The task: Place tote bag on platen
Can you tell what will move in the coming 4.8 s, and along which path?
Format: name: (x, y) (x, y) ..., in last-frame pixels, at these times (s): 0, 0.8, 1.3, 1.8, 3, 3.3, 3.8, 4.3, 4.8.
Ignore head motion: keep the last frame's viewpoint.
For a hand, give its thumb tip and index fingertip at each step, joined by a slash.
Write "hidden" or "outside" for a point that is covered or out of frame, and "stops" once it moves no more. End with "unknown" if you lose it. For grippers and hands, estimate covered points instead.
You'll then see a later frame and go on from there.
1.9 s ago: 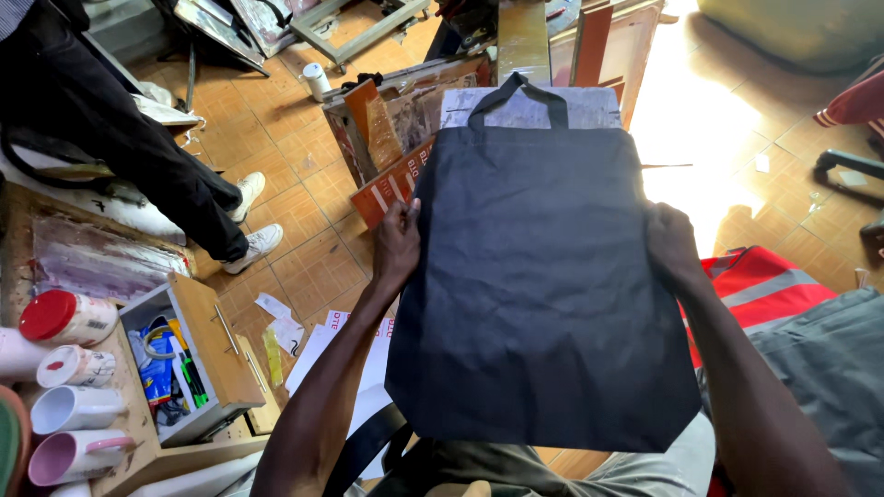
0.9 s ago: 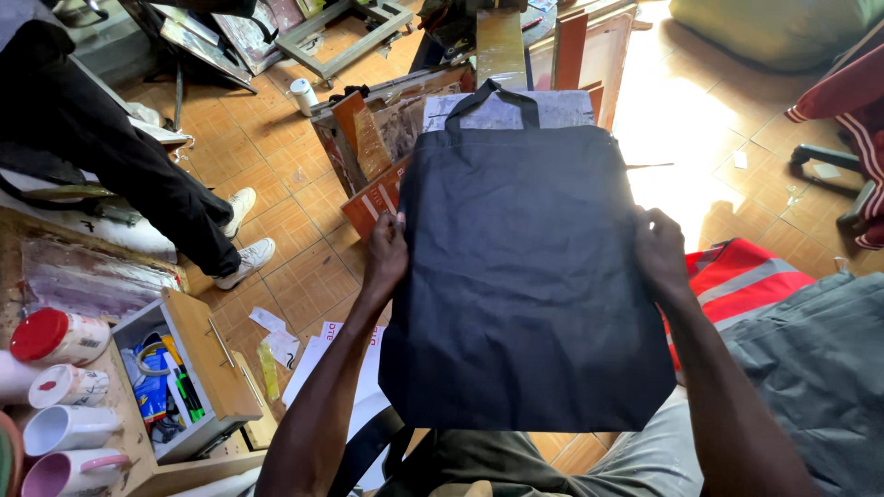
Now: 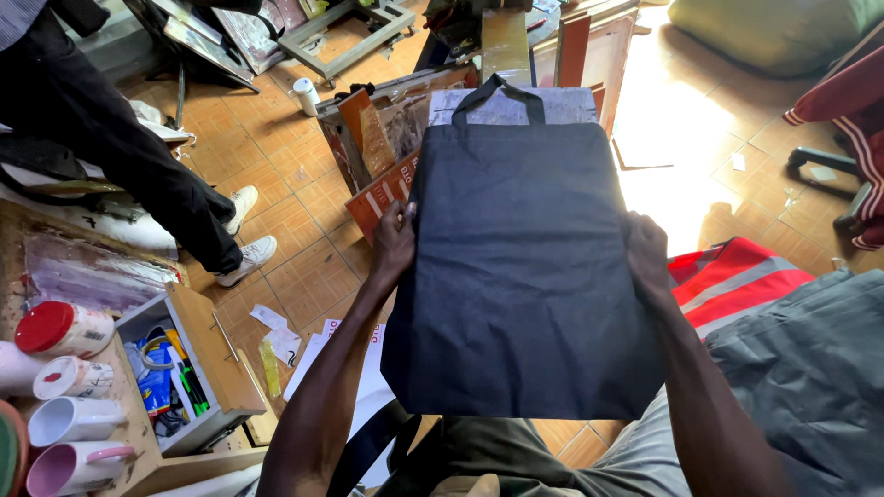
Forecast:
black tote bag: (522, 268) (521, 278) (507, 274) (492, 280) (403, 228) (403, 228) (403, 228) (403, 228) hidden
black tote bag: (809, 370) (809, 370) (809, 370) (809, 370) (809, 370) (809, 370) (867, 420) (833, 415) outside
left hand: (410, 205)/(413, 220) (411, 207)/(417, 223) (380, 173)/(368, 178) (479, 196)/(457, 155) (790, 321)/(796, 298) (792, 380)/(811, 364) (773, 404)/(785, 380) (764, 374)/(772, 356) (805, 337)/(876, 276)
right hand: (634, 213)/(623, 230) (632, 221)/(623, 239) (644, 218)/(638, 210) (486, 193)/(495, 157) (753, 337)/(769, 331) (798, 393)/(823, 387) outside outside outside

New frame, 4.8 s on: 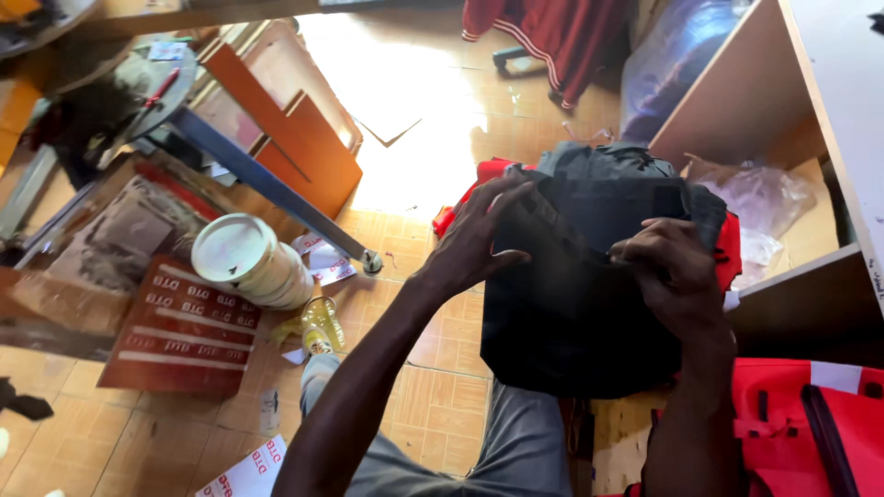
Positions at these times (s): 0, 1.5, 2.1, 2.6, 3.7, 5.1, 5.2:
black tote bag: (587, 290) (364, 486) (328, 384) (323, 324) (320, 323) (277, 360) (264, 368)
left hand: (529, 262)/(531, 190) (271, 458)/(246, 458) (160, 330)/(155, 337) (124, 272)/(132, 287) (108, 268)/(113, 274) (115, 346)/(153, 355) (110, 345)/(147, 354)
right hand: (629, 259)/(621, 257) (463, 262)/(478, 254) (383, 176)/(403, 189) (330, 127)/(347, 142) (304, 138)/(322, 141) (317, 190)/(344, 219) (289, 193)/(331, 227)

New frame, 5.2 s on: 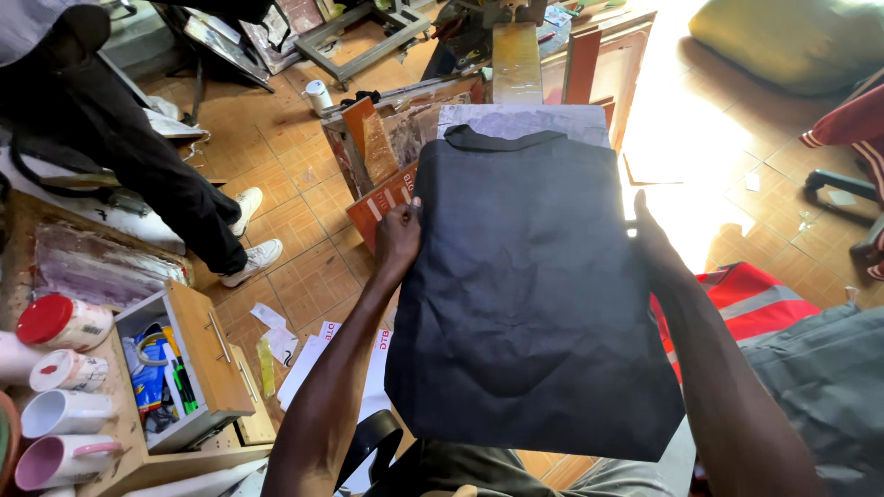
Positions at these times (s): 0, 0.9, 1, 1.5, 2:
right hand: (629, 183)/(607, 227) (613, 212)/(613, 228) (612, 212)/(612, 225) (613, 224)/(616, 236) (607, 218)/(610, 231)

